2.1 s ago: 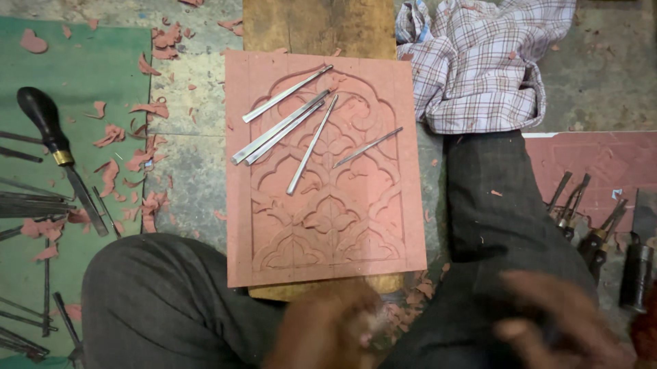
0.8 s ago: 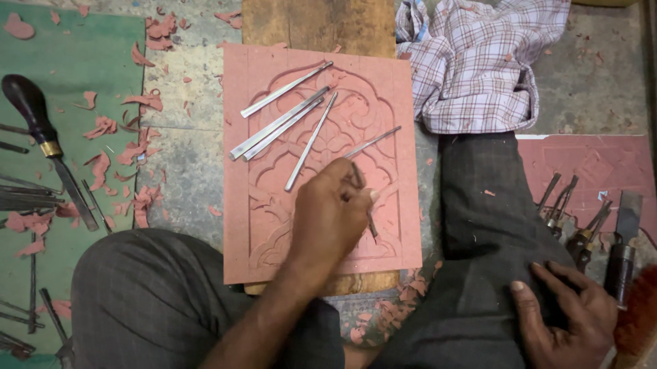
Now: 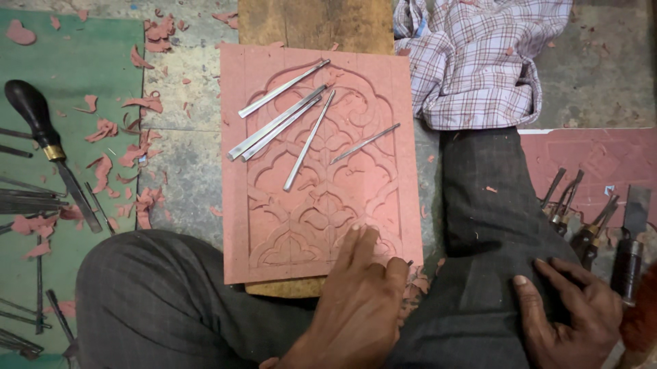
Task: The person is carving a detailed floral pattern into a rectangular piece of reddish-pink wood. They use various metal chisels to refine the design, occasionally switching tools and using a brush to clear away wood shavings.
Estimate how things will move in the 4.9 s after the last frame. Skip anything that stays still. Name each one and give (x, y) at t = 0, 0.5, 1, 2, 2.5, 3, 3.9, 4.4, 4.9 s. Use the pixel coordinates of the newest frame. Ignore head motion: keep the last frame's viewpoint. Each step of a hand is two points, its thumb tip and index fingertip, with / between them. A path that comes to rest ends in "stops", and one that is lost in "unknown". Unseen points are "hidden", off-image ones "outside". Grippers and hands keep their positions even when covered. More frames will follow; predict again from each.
thin dark chisel: (404, 273) (382, 295) (352, 202) (367, 143) (336, 225) (347, 235) (347, 232) (348, 230) (352, 221)
left hand: (392, 300)/(389, 273) (392, 281)/(384, 278) (362, 199)/(350, 193) (368, 142)/(374, 125) (345, 221)/(334, 218) (351, 233)/(350, 240) (397, 311)/(391, 303) (351, 229)/(348, 232) (353, 221)/(351, 228)
right hand: (523, 284)/(542, 272) (525, 283)/(546, 273) (525, 287)/(545, 274) (520, 276)/(539, 267) (522, 278)/(539, 266) (513, 274)/(535, 264) (518, 272)/(535, 261) (511, 273)/(531, 263) (510, 274)/(531, 265)

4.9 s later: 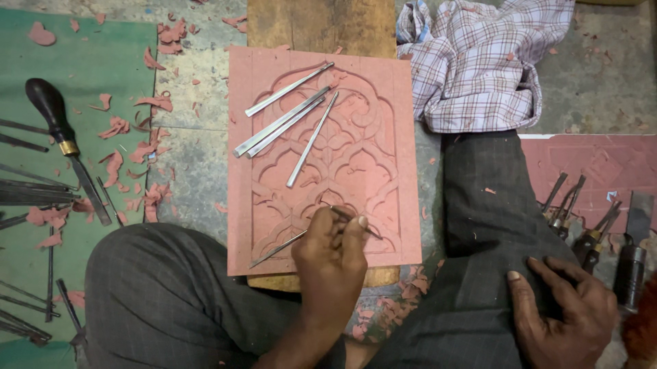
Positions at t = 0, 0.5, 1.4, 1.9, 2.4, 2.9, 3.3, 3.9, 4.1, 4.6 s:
thin dark chisel: (356, 222) (372, 218) (393, 213) (391, 208) (391, 211) (387, 212) (391, 209) (406, 226) (354, 225) (360, 216)
left hand: (358, 222)/(355, 229) (379, 216)/(375, 219) (398, 210)/(392, 208) (401, 209)/(394, 206) (398, 210)/(391, 210) (393, 217)/(389, 216) (397, 211)/(393, 211) (413, 218)/(406, 221) (377, 187)/(380, 188) (367, 223)/(360, 217)

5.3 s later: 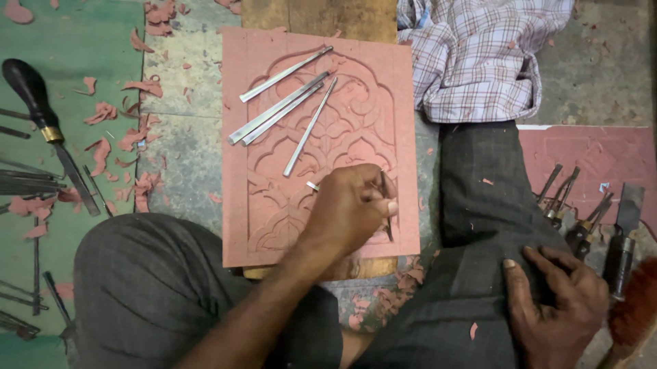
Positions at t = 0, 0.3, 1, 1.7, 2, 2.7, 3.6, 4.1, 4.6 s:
thin dark chisel: (387, 207) (378, 199) (336, 168) (306, 175) (313, 173) (306, 171) stops
silver gouge chisel: (283, 114) (283, 114) (283, 114) (283, 114) (283, 114) (286, 87) (368, 179) (382, 207) hidden
wooden block mallet: hidden hidden hidden hidden hidden hidden (564, 337) (538, 305) (461, 219)
left hand: (395, 206)/(394, 197) (388, 200)/(385, 191) (349, 178)/(352, 168) (320, 198)/(325, 178) (362, 207)/(364, 199) (265, 94)/(268, 85) (371, 193)/(368, 182) (379, 221)/(377, 206) (363, 236)/(371, 223)

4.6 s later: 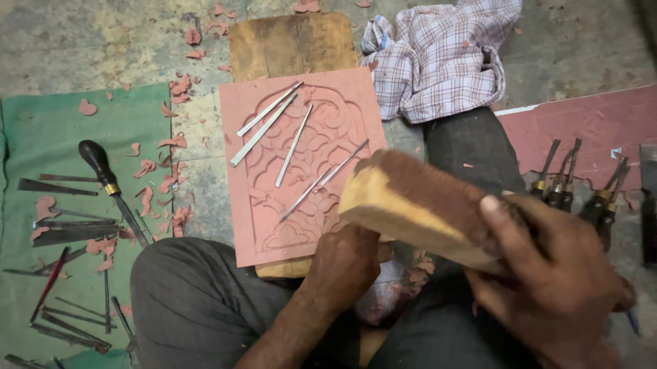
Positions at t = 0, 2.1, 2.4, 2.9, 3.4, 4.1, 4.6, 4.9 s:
thin dark chisel: (305, 194) (305, 194) (301, 192) (401, 278) (441, 225) (433, 230) stops
left hand: (370, 244)/(374, 231) (291, 194)/(295, 193) (294, 195)/(299, 192) (382, 292)/(392, 270) (302, 287)/(297, 275) (291, 279)/(286, 272) stops

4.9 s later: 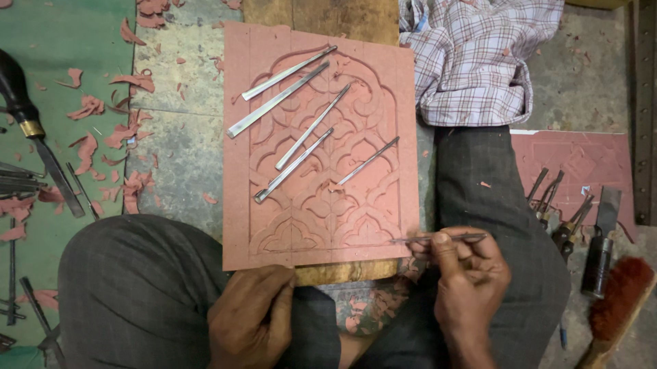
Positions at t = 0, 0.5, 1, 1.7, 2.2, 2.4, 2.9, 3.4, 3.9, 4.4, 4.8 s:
carved pink panel: (320, 149) (320, 149) (320, 149) (320, 149) (320, 149) (320, 149) (320, 149) (349, 151) stops
thin dark chisel: (437, 239) (425, 220) (417, 215) (431, 239) (438, 243) (454, 243) (454, 240) (481, 224) (457, 246) (385, 205) (326, 172)
thin pointed steel chisel: (369, 161) (369, 161) (369, 161) (369, 161) (369, 161) (369, 161) (369, 161) (369, 161) (369, 161) (369, 161) (391, 181)
left hand: (287, 281)/(286, 273) (291, 280)/(289, 269) (291, 276)/(289, 267) (291, 276)/(288, 267) (289, 274)/(287, 266) (288, 275)/(286, 265) (243, 239)/(223, 226) (324, 244)/(283, 216) (326, 286)/(310, 271) (295, 245)/(300, 259) (336, 167)/(312, 168)
right hand: (442, 234)/(444, 231) (426, 215)/(427, 214) (423, 212)/(427, 209) (434, 237)/(438, 236) (443, 235)/(444, 239) (452, 241)/(458, 242) (465, 231)/(462, 232) (497, 222)/(490, 226) (453, 263)/(458, 257) (360, 286)/(342, 260) (391, 149)/(384, 141)

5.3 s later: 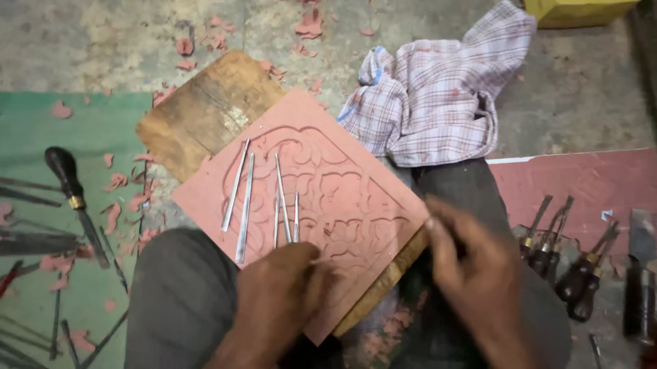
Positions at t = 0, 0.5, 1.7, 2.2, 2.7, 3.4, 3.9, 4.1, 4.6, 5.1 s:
wooden base board: (279, 187) (279, 187) (279, 187) (279, 187) (279, 187) (279, 187) (279, 187) (279, 187) (279, 187) (265, 167)
thin pointed steel chisel: (387, 239) (407, 267) (407, 233) (402, 260) (413, 245) (399, 251) (409, 247) (398, 252) (432, 231) (420, 220)
left hand: (326, 265)/(315, 253) (398, 253)/(350, 182) (385, 237)/(349, 181) (386, 240)/(350, 182) (387, 237)/(355, 171) (390, 234)/(348, 173) (387, 234)/(348, 172) (386, 234)/(347, 173) (392, 248)/(363, 195) (423, 287)/(417, 236)
right hand: (433, 225)/(433, 199) (407, 276)/(406, 254) (403, 249)/(405, 227) (399, 271)/(401, 252) (410, 254)/(415, 231) (397, 256)/(399, 240) (403, 268)/(407, 244) (396, 265)/(399, 243) (441, 250)/(432, 218) (447, 231)/(418, 212)

